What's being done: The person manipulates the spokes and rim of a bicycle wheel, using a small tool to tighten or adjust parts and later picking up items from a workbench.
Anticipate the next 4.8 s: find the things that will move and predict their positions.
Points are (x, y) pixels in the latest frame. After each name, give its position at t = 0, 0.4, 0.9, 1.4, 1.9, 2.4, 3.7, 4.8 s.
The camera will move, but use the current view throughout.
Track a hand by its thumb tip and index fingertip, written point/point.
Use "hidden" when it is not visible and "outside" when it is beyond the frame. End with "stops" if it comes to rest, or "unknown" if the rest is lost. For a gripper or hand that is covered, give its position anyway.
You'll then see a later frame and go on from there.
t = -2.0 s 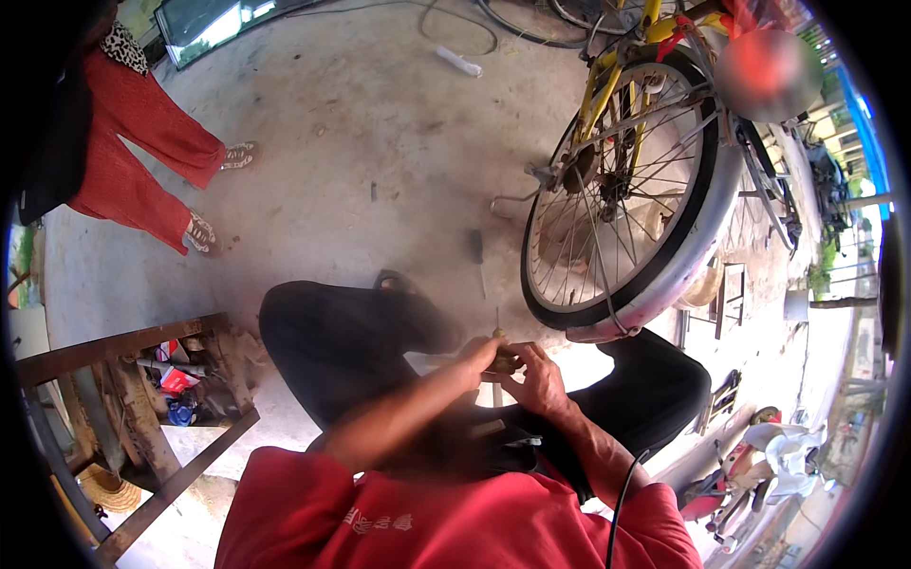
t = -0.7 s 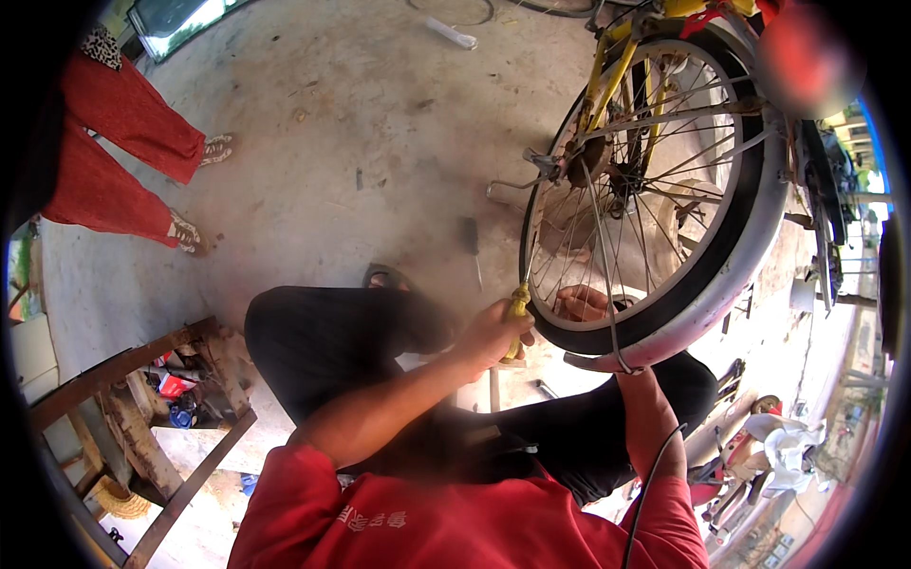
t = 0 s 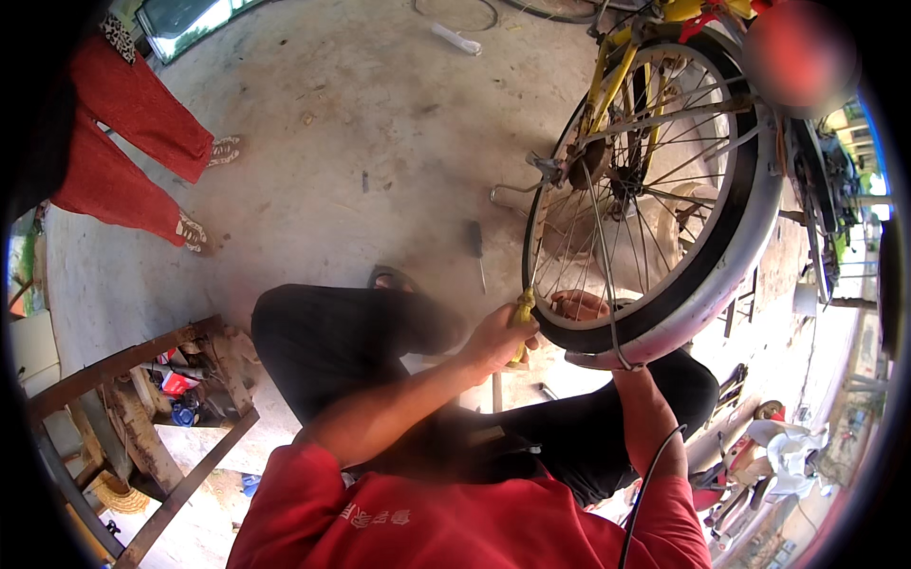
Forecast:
yellow-handled screwdriver: (524, 309) (524, 308) (525, 311) (525, 312) (525, 311) (525, 313) (531, 326) (527, 319)
right hand: (603, 301)/(563, 299) (581, 327)/(562, 301) (597, 306)/(564, 301) (583, 311)/(565, 305) (581, 315)/(561, 302) (606, 297)/(570, 295) (568, 299)/(559, 292) (585, 295)/(569, 286)

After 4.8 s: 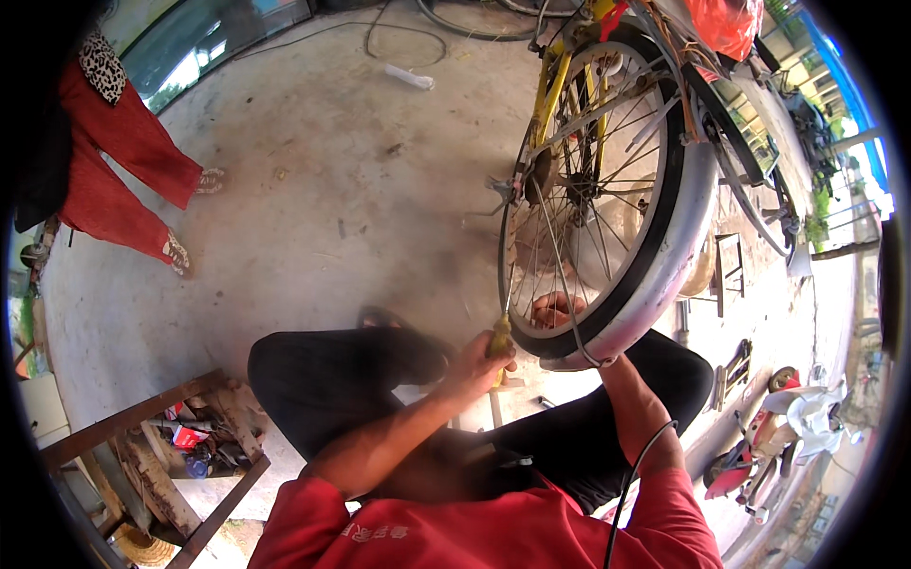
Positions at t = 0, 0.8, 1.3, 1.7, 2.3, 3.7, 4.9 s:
yellow-handled screwdriver: (501, 336) (450, 323) (427, 317) (427, 317) (427, 317) (427, 317) hidden
small metal tire valve core: hidden hidden hidden (532, 304) (508, 242) (393, 342) (397, 392)
left hand: (512, 350)/(509, 350) (458, 307)/(453, 301) (510, 298)/(507, 294) (533, 309)/(525, 307) (490, 235)/(503, 239) (364, 340)/(416, 319) (370, 410)/(401, 377)
right hand: (557, 305)/(542, 298) (533, 355)/(546, 339) (534, 342)/(536, 334) (523, 346)/(528, 336) (525, 341)/(530, 335) (520, 344)/(526, 334) (427, 400)/(409, 409)

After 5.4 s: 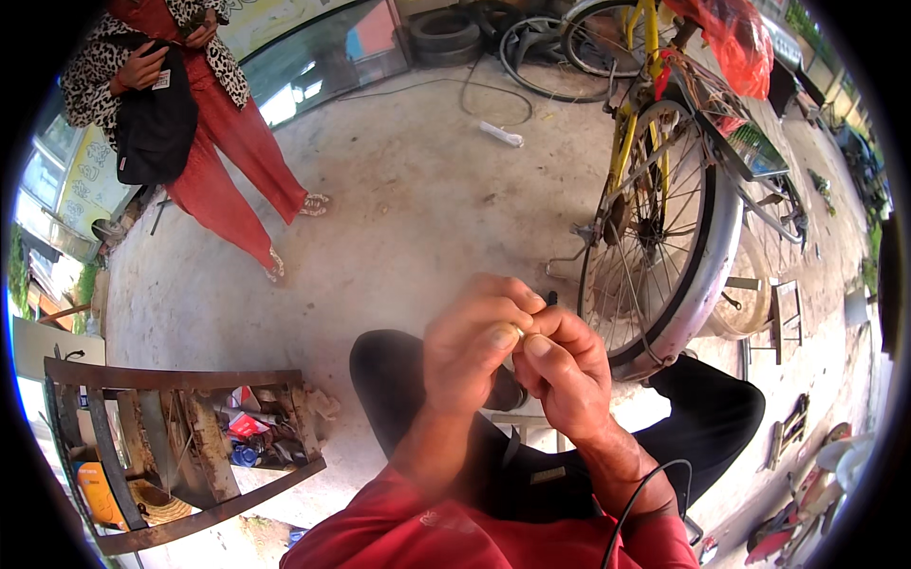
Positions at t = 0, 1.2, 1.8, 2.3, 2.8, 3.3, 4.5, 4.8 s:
small metal tire valve core: (518, 331) (523, 326) (536, 329) (535, 325) (542, 329) (533, 322) (533, 319) (509, 303)
left hand: (503, 336)/(526, 323) (502, 327)/(530, 315) (528, 328)/(543, 319) (521, 322)/(542, 317) (540, 328)/(548, 318) (521, 320)/(538, 315) (519, 314)/(531, 311) (492, 300)/(509, 293)
right hand: (536, 342)/(521, 347) (529, 349)/(528, 340) (543, 343)/(535, 339) (546, 345)/(544, 341) (546, 340)/(543, 340) (538, 339)/(536, 337) (539, 336)/(539, 339) (528, 344)/(516, 346)

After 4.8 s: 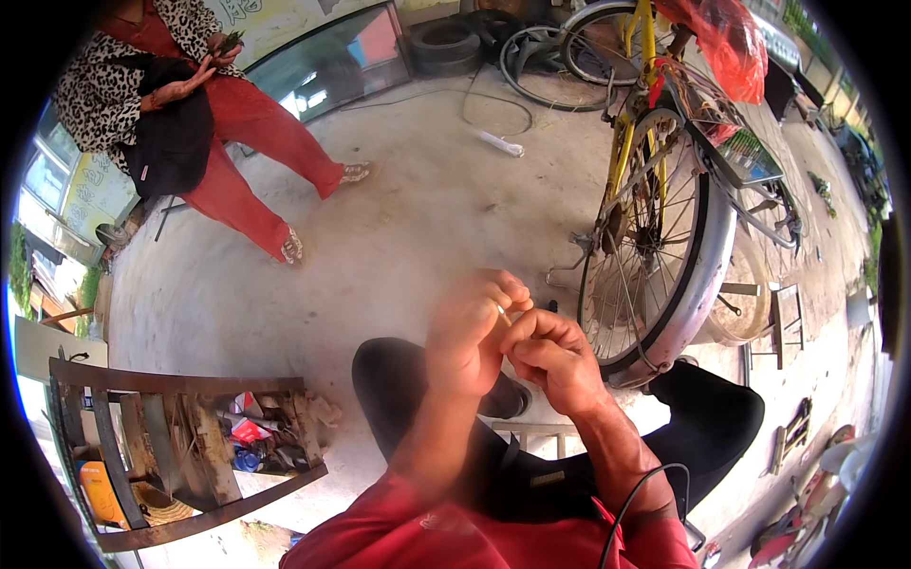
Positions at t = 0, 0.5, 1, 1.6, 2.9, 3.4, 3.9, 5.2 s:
small metal tire valve core: (503, 313) hidden hidden hidden hidden hidden hidden (461, 321)
left hand: (486, 310)/(502, 303) (497, 316)/(503, 301) (491, 303)/(492, 299) (495, 302)/(498, 297) (463, 299)/(483, 285) (474, 310)/(488, 313) (396, 280)/(408, 282) (435, 303)/(458, 312)
right hand: (522, 353)/(510, 354) (510, 321)/(500, 318) (498, 312)/(491, 316) (502, 308)/(495, 313) (488, 292)/(485, 318) (497, 313)/(494, 344) (486, 402)/(494, 417) (483, 357)/(478, 357)

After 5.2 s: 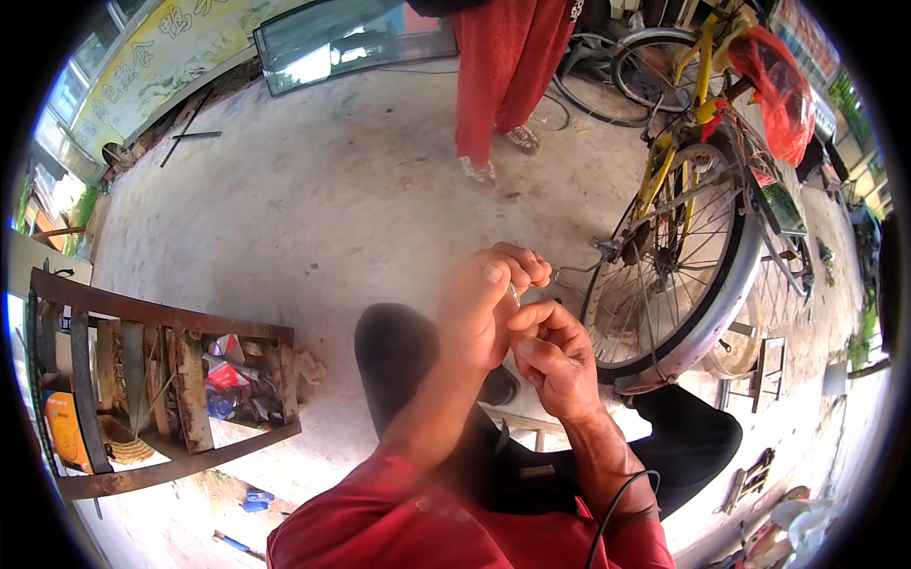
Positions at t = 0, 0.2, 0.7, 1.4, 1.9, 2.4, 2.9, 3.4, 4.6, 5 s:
left hand: (496, 271)/(517, 284) (497, 265)/(523, 278) (563, 285)/(560, 280) (556, 297)/(558, 294) (507, 323)/(509, 313) (491, 375)/(491, 364) (527, 399)/(526, 383) (386, 408)/(392, 401) (266, 426)/(269, 426) (263, 426)/(271, 428)
right hand: (524, 334)/(519, 333) (532, 321)/(532, 296) (592, 303)/(592, 276) (595, 274)/(579, 283) (597, 284)/(591, 284) (597, 295)/(582, 289) (600, 300)/(584, 297) (595, 292)/(580, 295) (572, 313)/(563, 321) (543, 322)/(537, 329)

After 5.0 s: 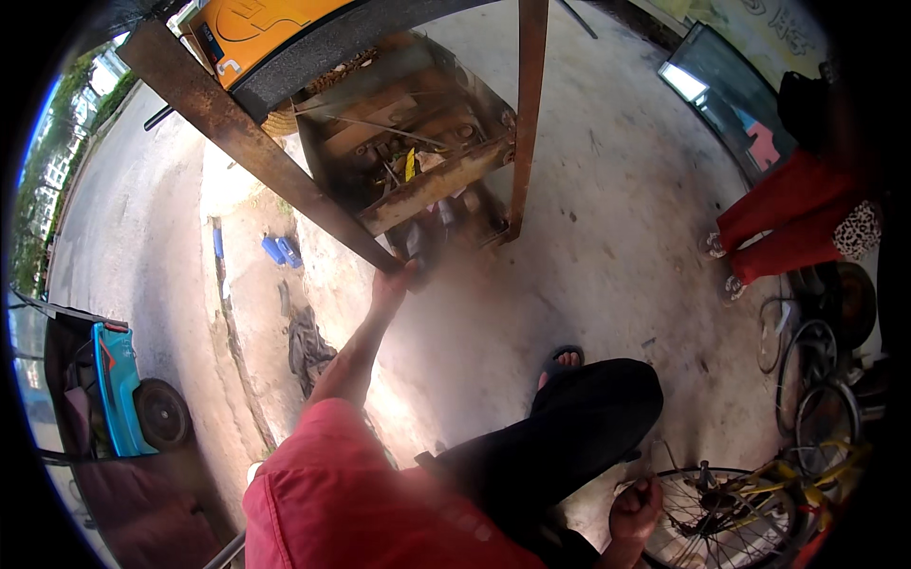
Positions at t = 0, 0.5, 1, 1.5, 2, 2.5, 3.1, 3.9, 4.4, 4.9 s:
rusty metal tool rack: (384, 135) (394, 145) (405, 151) (400, 155) stops
left hand: (413, 264)/(410, 269) (419, 275)/(414, 279) (415, 291)/(411, 277) (310, 167)/(321, 157) (421, 162)/(439, 145) (403, 187)/(423, 133) (365, 178)/(374, 135) (391, 178)/(385, 144) (397, 186)/(389, 158) (369, 149)/(367, 138)
right hand: (658, 480)/(653, 479) (662, 459)/(655, 460) (660, 459)/(653, 458) (662, 454)/(656, 453) (639, 475)/(647, 461) (655, 455)/(647, 457) (658, 460)/(651, 459) (650, 467)/(642, 474) (647, 466)/(637, 475) (628, 483)/(623, 484)

